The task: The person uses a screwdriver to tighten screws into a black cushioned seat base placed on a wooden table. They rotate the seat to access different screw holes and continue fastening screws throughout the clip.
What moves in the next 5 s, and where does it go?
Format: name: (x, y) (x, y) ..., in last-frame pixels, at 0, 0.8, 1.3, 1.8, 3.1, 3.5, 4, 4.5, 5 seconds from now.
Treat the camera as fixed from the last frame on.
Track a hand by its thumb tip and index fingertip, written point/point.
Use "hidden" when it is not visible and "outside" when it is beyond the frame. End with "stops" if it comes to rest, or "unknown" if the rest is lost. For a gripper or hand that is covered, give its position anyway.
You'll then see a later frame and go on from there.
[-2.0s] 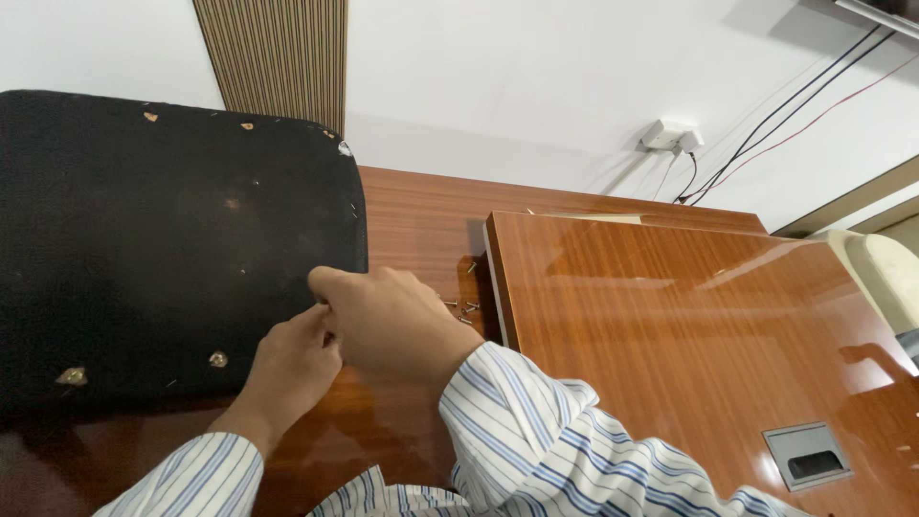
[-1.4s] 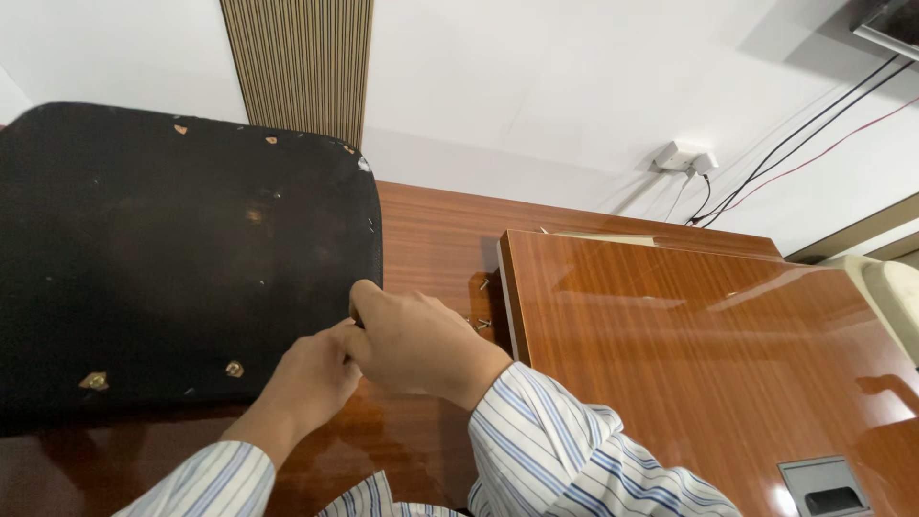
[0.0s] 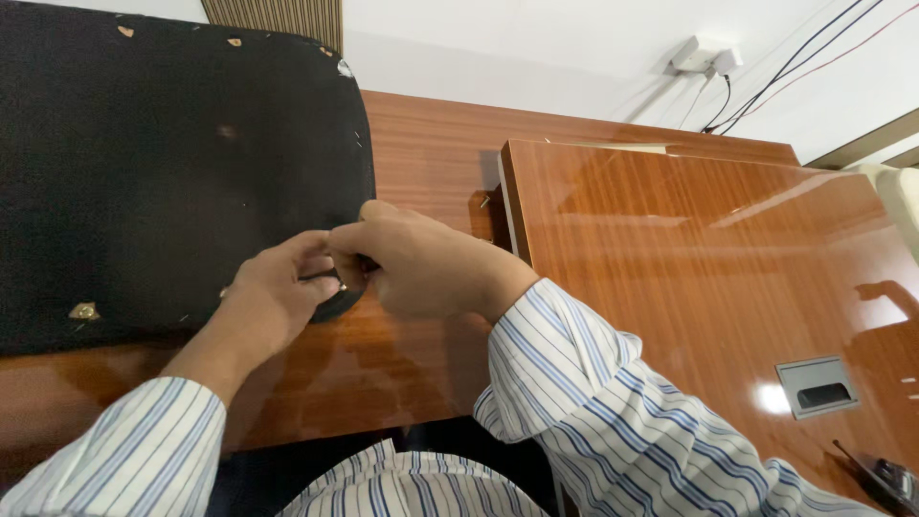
black-handled screwdriver: (359, 264) (353, 257) (350, 262) (346, 268) hidden hidden hidden hidden (328, 257)
left hand: (339, 280)/(339, 253) (362, 278)/(357, 264) (352, 280)/(353, 274) (338, 298)/(341, 263) (346, 301)/(347, 316) (345, 290)/(352, 303) (329, 290)/(341, 293) (335, 275)/(340, 287) (356, 281)/(345, 286)
right hand: (381, 275)/(346, 273) (344, 282)/(357, 252) (360, 272)/(335, 272) (361, 273)/(374, 265) (307, 329)/(305, 304) (329, 287)/(333, 276) (319, 290)/(332, 275) (300, 262)/(340, 254) (331, 268)/(337, 261)

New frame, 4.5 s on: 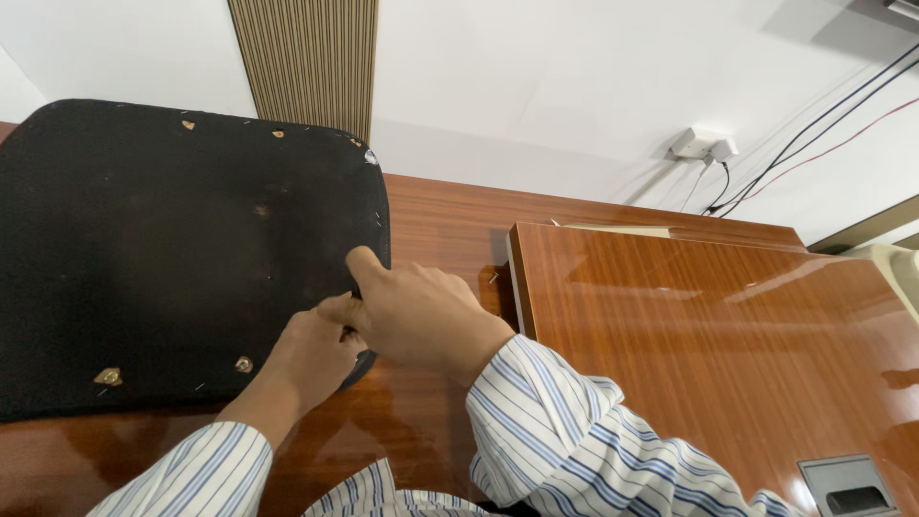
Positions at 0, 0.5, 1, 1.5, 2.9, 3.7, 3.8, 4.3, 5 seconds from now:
black-handled screwdriver: hidden (358, 307) hidden hidden (352, 328) (353, 322) (353, 321) (353, 317) (361, 320)
left hand: (360, 324)/(363, 335) (378, 330)/(367, 335) (366, 326)/(368, 336) (361, 345)/(356, 345) (371, 333)/(366, 348) (366, 321)/(369, 339) (362, 320)/(376, 316) (363, 318)/(361, 315) (368, 319)/(366, 330)
right hand: (335, 311)/(369, 304) (360, 318)/(365, 311) (354, 309)/(375, 306) (353, 342)/(341, 326) (382, 335)/(346, 327) (356, 325)/(348, 312) (345, 324)/(359, 298) (362, 325)/(347, 306) (359, 322)/(350, 313)

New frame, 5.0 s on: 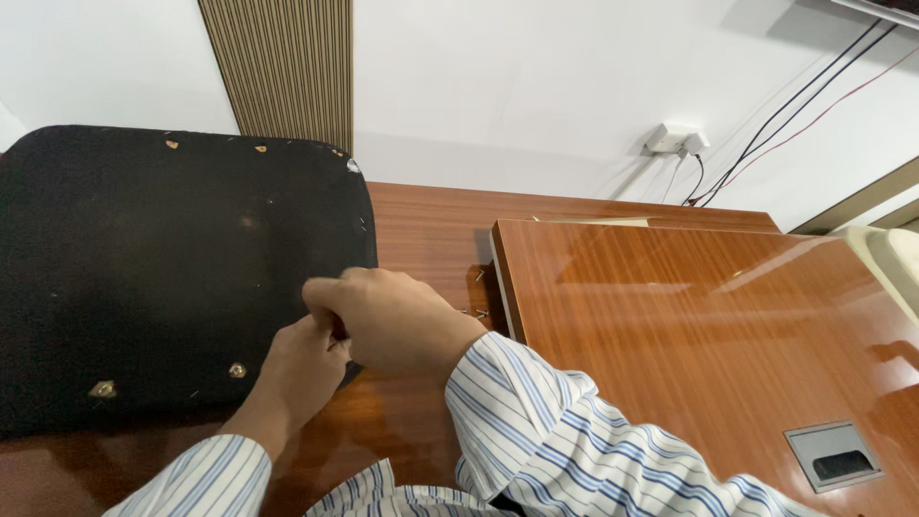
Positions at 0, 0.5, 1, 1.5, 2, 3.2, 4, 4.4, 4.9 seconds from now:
black-handled screwdriver: (339, 329) (340, 314) (341, 300) (335, 311) (338, 320) (320, 273) (337, 296) (345, 308) hidden
left hand: (350, 328)/(349, 338) (345, 320)/(351, 329) (348, 316)/(352, 325) (351, 317)/(345, 327) (358, 327)/(348, 334) (353, 342)/(346, 354) (347, 349)/(346, 365) stops
right hand: (337, 331)/(328, 322) (329, 312)/(352, 309) (327, 316)/(341, 297) (334, 322)/(325, 311) (336, 316)/(333, 316) (278, 257)/(302, 290) (286, 276)/(319, 322) (283, 289)/(321, 299) (347, 351)/(335, 333)

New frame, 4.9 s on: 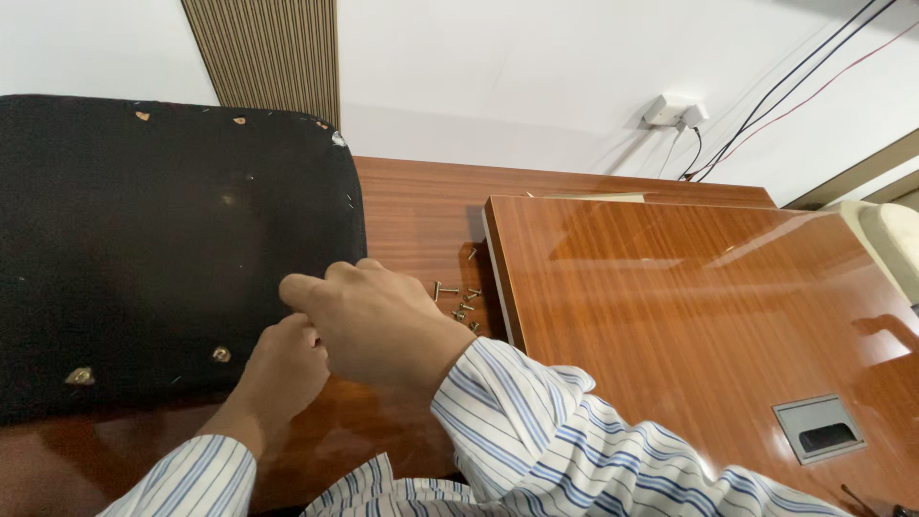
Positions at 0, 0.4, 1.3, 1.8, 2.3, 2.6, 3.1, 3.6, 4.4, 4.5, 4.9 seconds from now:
left hand: (329, 331)/(335, 351) (338, 339)/(353, 328) (345, 328)/(350, 325) (341, 325)/(344, 341) (339, 323)/(343, 337) (355, 325)/(353, 327) (351, 324)/(347, 330) (352, 323)/(347, 326) (346, 319)/(349, 335) (350, 318)/(354, 327) (342, 324)/(341, 329)
right hand: (328, 339)/(314, 321) (309, 313)/(344, 311) (321, 320)/(330, 298) (316, 307)/(347, 307) (313, 319)/(324, 297) (328, 324)/(320, 312) (337, 320)/(343, 310) (340, 317)/(347, 312) (333, 316)/(329, 303) (326, 308)/(348, 292) (316, 323)/(304, 318)

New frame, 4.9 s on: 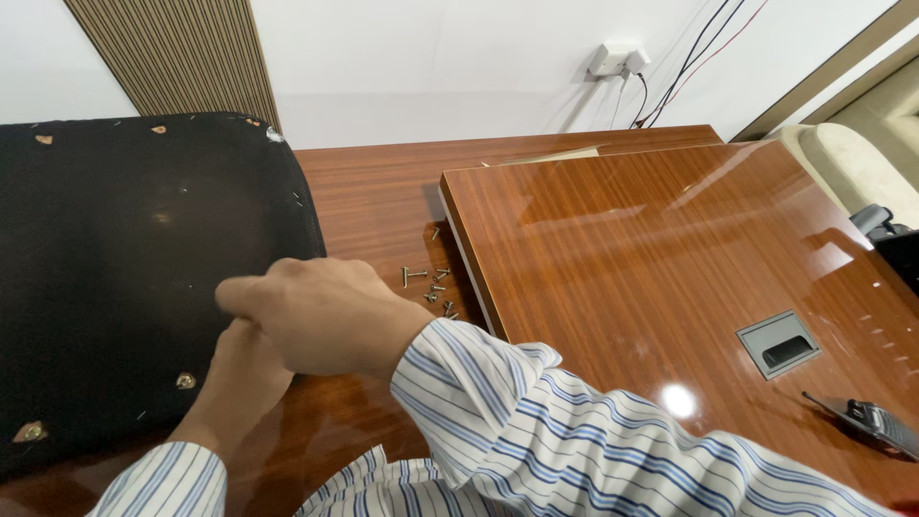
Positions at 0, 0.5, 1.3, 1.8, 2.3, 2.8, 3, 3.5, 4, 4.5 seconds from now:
black-handled screwdriver: hidden hidden hidden (297, 308) (265, 299) (268, 276) (263, 275) (273, 320) (274, 332) (241, 269)
left hand: (309, 325)/(309, 330) (315, 330)/(308, 343) (304, 326)/(305, 341) (258, 359)/(258, 331) (289, 331)/(284, 313) (285, 319)/(284, 310) (288, 316)/(289, 313) (311, 318)/(306, 333) (304, 315)/(299, 333) (287, 313)/(277, 329)
right hand: (269, 327)/(257, 324) (267, 311)/(303, 309) (271, 319)/(281, 320) (286, 288)/(294, 278) (225, 321)/(218, 265) (249, 306)/(275, 264) (252, 297)/(268, 276) (243, 300)/(290, 292) (234, 295)/(280, 287) (214, 289)/(265, 289)

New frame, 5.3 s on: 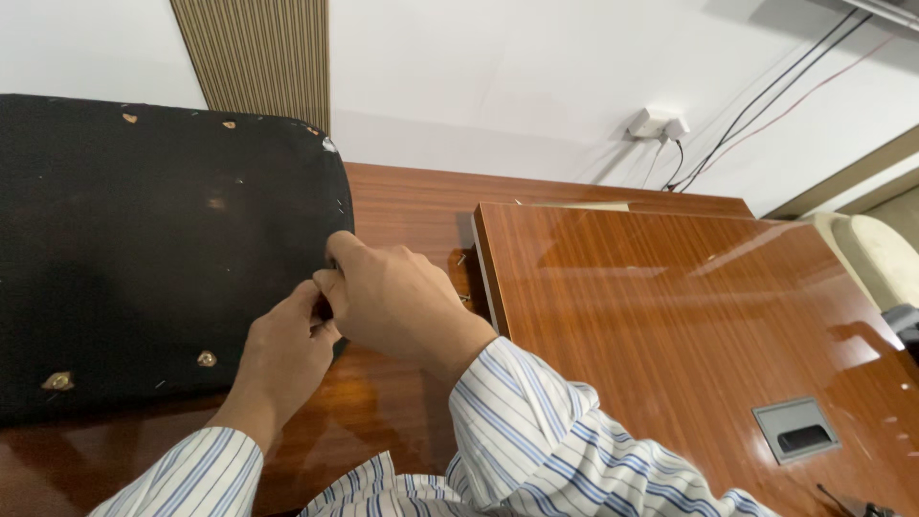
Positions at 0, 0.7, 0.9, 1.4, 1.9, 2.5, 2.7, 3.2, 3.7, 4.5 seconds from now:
black-handled screwdriver: (324, 302) (333, 318) (335, 314) (335, 303) (335, 293) (332, 323) (342, 297) (338, 289) stops
left hand: (343, 313)/(339, 308) (343, 322)/(343, 321) (343, 320)/(340, 324) (345, 322)/(342, 326) (346, 321)/(342, 324) (352, 323)/(346, 337) (352, 322)/(349, 329) (348, 322)/(345, 332) (348, 320)/(349, 330) (344, 331)/(338, 344)
right hand: (321, 278)/(339, 281) (332, 305)/(350, 299) (341, 310)/(351, 296) (319, 297)/(347, 303) (315, 309)/(345, 302) (321, 298)/(355, 299) (333, 306)/(345, 305) (326, 308)/(345, 303) (324, 297)/(351, 290) (325, 312)/(348, 296)

